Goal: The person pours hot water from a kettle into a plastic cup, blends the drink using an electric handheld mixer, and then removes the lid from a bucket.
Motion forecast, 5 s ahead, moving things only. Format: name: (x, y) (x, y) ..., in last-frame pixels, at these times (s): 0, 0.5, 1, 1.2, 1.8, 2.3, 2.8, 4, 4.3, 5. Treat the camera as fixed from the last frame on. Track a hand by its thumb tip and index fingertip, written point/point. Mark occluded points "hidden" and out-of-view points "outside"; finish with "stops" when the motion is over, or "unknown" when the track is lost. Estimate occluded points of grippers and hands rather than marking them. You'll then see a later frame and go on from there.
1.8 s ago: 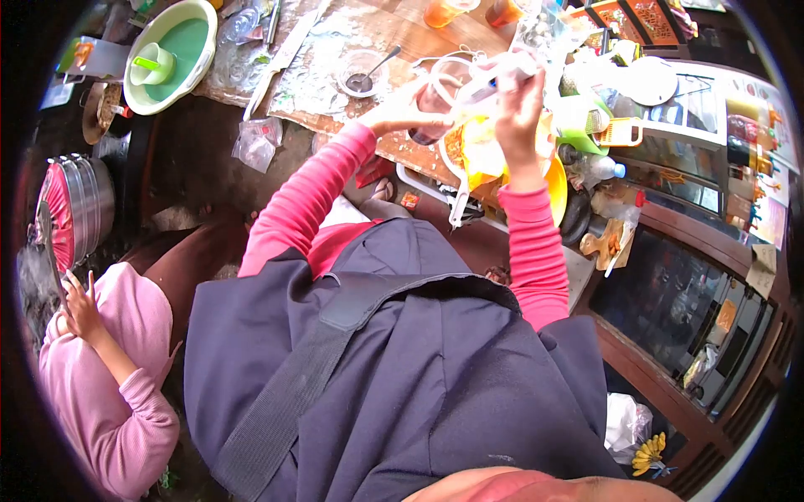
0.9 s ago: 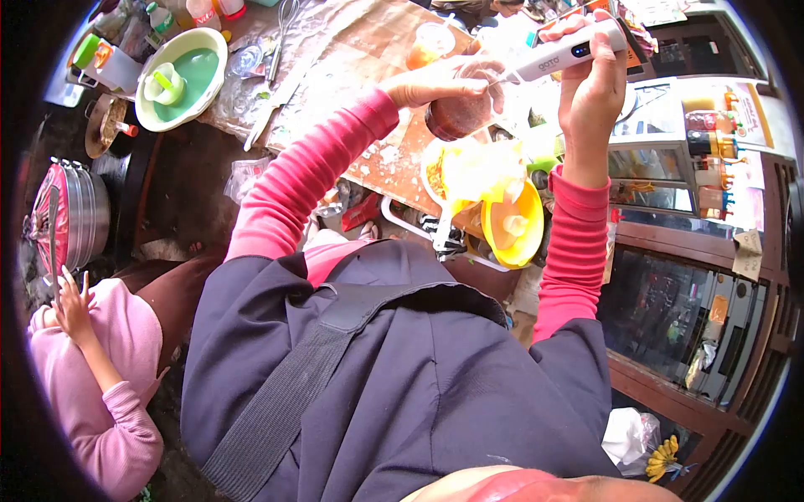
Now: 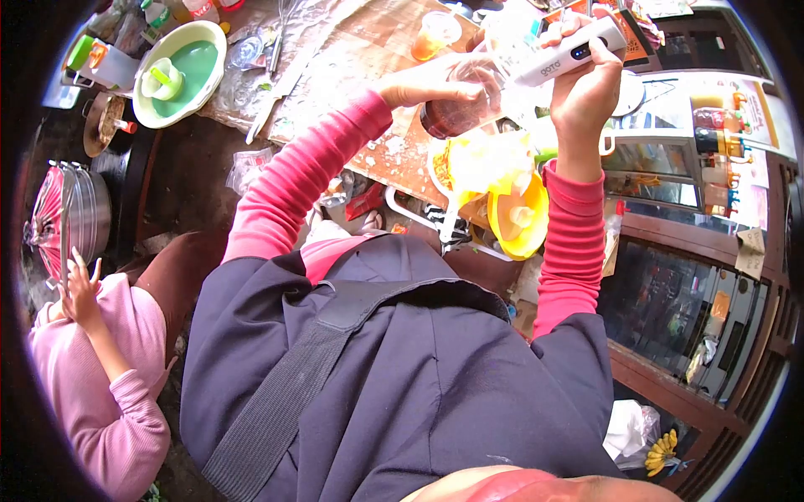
clear plastic cup with brown drink: (462, 103) (469, 112) (460, 123) (457, 126) (453, 128) (450, 131) (444, 138) (440, 129) (438, 126) (447, 130)
white electric handheld mixer: (568, 54) (555, 85) (552, 105) (546, 105) (542, 111) (524, 111) (505, 109) (510, 110) (509, 114) (510, 120)
left hand: (480, 100)/(504, 71) (461, 155)/(478, 75) (455, 163)/(462, 83) (450, 167)/(456, 86) (450, 165)/(455, 86) (450, 170)/(455, 91) (450, 169)/(453, 99) (444, 156)/(443, 94) (446, 160)/(440, 90) (457, 162)/(454, 93)
right hand: (593, 41)/(587, 21) (571, 87)/(595, 42) (553, 113)/(588, 69) (548, 119)/(580, 69) (539, 116)/(573, 77) (512, 116)/(544, 79) (501, 113)/(522, 77) (508, 114)/(530, 83) (512, 118)/(535, 84) (506, 134)/(524, 92)

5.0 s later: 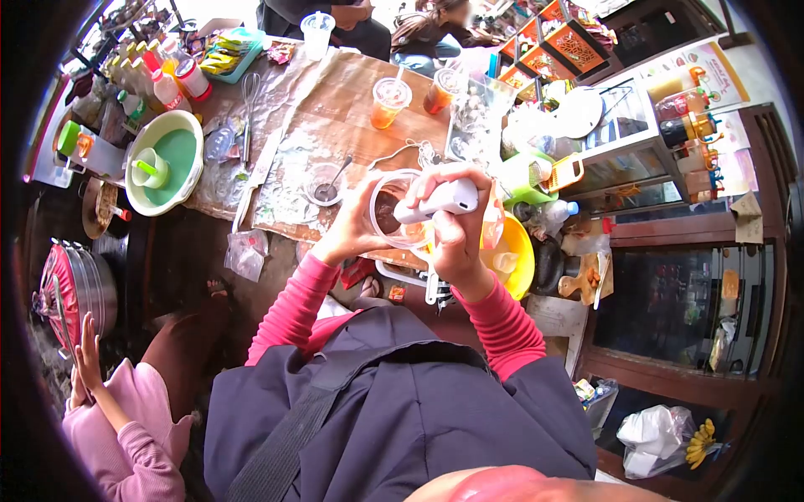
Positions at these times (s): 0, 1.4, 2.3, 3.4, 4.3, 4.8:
clear plastic cup with brown drink: (397, 211) (398, 214) (403, 214) (400, 216) (402, 204) (414, 171)
white electric handheld mixer: (437, 202) (435, 195) (437, 193) (427, 191) (428, 181) (493, 89)
left hand: (412, 240)/(398, 173) (411, 241)/(399, 176) (415, 242)/(408, 174) (409, 242)/(396, 173) (411, 245)/(396, 162) (429, 137)/(447, 102)
right hand: (438, 215)/(446, 171) (427, 204)/(436, 167) (437, 198)/(446, 162) (421, 199)/(427, 164) (431, 186)/(431, 146) (542, 53)/(520, 19)

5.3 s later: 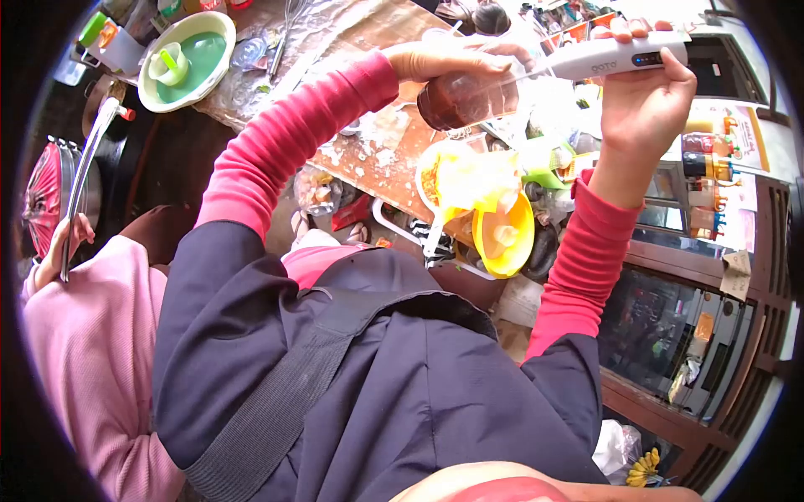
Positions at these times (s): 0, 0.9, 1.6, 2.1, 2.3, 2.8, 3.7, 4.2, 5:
clear plastic cup with brown drink: (467, 95) (465, 103) (477, 101) (481, 101) (482, 105) (513, 105) (470, 131) (450, 136) (440, 138)
white electric handheld mixer: (613, 56) (576, 64) (571, 71) (572, 82) (585, 84) (574, 100) (552, 143) (539, 145) (532, 149)
left hand: (501, 70)/(527, 58) (500, 96)/(518, 55) (503, 122)/(521, 72) (504, 129)/(519, 61) (496, 125)/(521, 69) (491, 150)/(521, 75) (469, 166)/(478, 96) (451, 168)/(458, 99) (442, 167)/(444, 104)
right hand: (671, 64)/(659, 26) (616, 63)/(613, 28) (599, 63)/(609, 37) (604, 72)/(610, 46) (618, 76)/(619, 50) (597, 99)/(618, 69) (548, 154)/(589, 126) (534, 157)/(572, 124) (527, 163)/(565, 127)

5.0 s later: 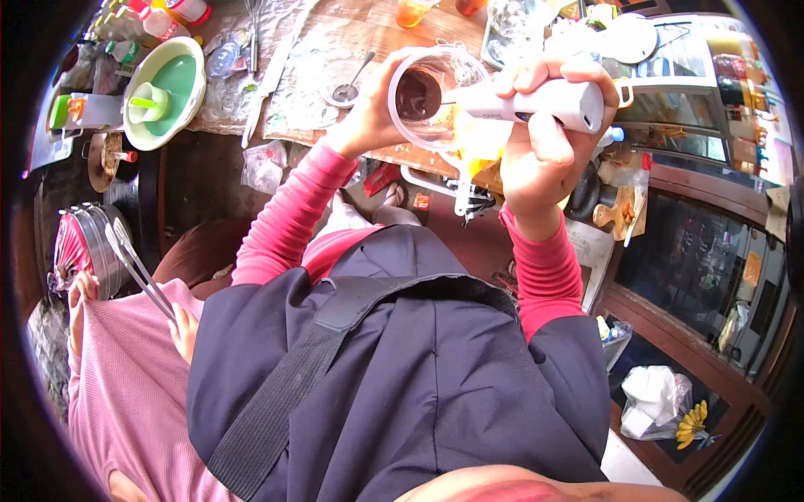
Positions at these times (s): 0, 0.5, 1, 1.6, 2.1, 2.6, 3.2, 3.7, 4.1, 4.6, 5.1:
clear plastic cup with brown drink: (432, 98) (430, 102) (426, 103) (422, 98) (420, 96) (417, 96) (417, 100) (414, 103) (405, 96) (418, 99) (435, 99)
white electric handheld mixer: (533, 103) (518, 94) (518, 98) (504, 93) (502, 85) (486, 77) (478, 75) (468, 71) (463, 62) (474, 58) (500, 62)
left hand: (442, 130)/(427, 58) (436, 131)/(422, 63) (434, 132)/(421, 62) (434, 126)/(423, 53) (431, 125)/(419, 56) (432, 128)/(421, 54) (427, 129)/(416, 58) (435, 139)/(428, 61) (432, 129)/(414, 45) (440, 125)/(421, 50) (455, 130)/(437, 51)
right hand: (531, 122)/(573, 66) (521, 112)/(562, 55) (507, 117)/(552, 59) (496, 115)/(537, 56) (497, 111)/(539, 53) (481, 101)/(523, 45) (472, 97)/(501, 41) (462, 94)/(483, 41) (451, 82)/(466, 30) (463, 72)/(477, 18) (494, 74)/(509, 24)

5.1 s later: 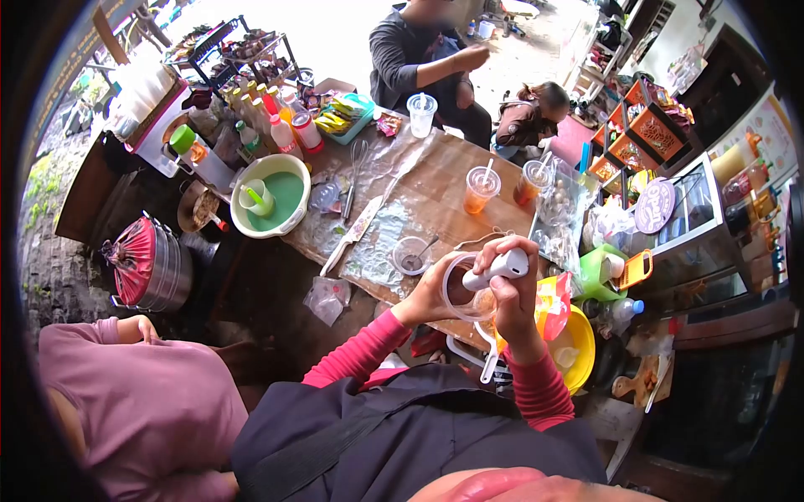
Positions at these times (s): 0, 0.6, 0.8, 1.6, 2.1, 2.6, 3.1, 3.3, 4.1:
white electric handheld mixer: (498, 269) (521, 247) (522, 248) (530, 274) (527, 279) (513, 277) (500, 279) stops
right hand: (494, 276)/(505, 243) (532, 243)/(534, 209) (528, 250)/(527, 214) (532, 279)/(540, 243) (526, 285)/(543, 247) (515, 282)/(530, 246) (495, 285)/(505, 252) (497, 283)/(511, 250) (497, 285)/(512, 254)

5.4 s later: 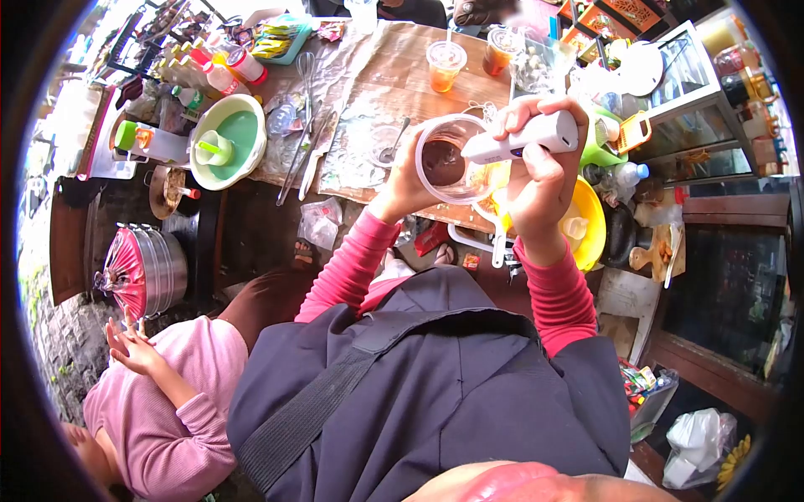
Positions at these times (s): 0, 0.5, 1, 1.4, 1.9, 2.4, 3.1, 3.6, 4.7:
clear plastic cup with brown drink: (452, 161) (454, 161) (455, 157) (456, 154) (457, 151) (460, 153) (464, 161) (466, 161) (469, 165)
white electric handheld mixer: (521, 138) (521, 138) (516, 132) (519, 128) (510, 122) (500, 123) (499, 134) (507, 138) (506, 137)
left hand: (470, 181)/(450, 122) (473, 186)/(453, 126) (479, 181)/(459, 117) (477, 176)/(456, 112) (478, 173)/(456, 109) (483, 174)/(459, 113) (487, 176)/(466, 114) (486, 180)/(463, 117) (490, 181)/(469, 120)
right hand: (529, 148)/(547, 99) (524, 145)/(541, 101) (516, 140)/(526, 95) (513, 137)/(524, 93) (499, 132)/(507, 87) (491, 134)/(497, 92) (489, 147)/(494, 105) (500, 159)/(500, 113) (494, 149)/(500, 110)

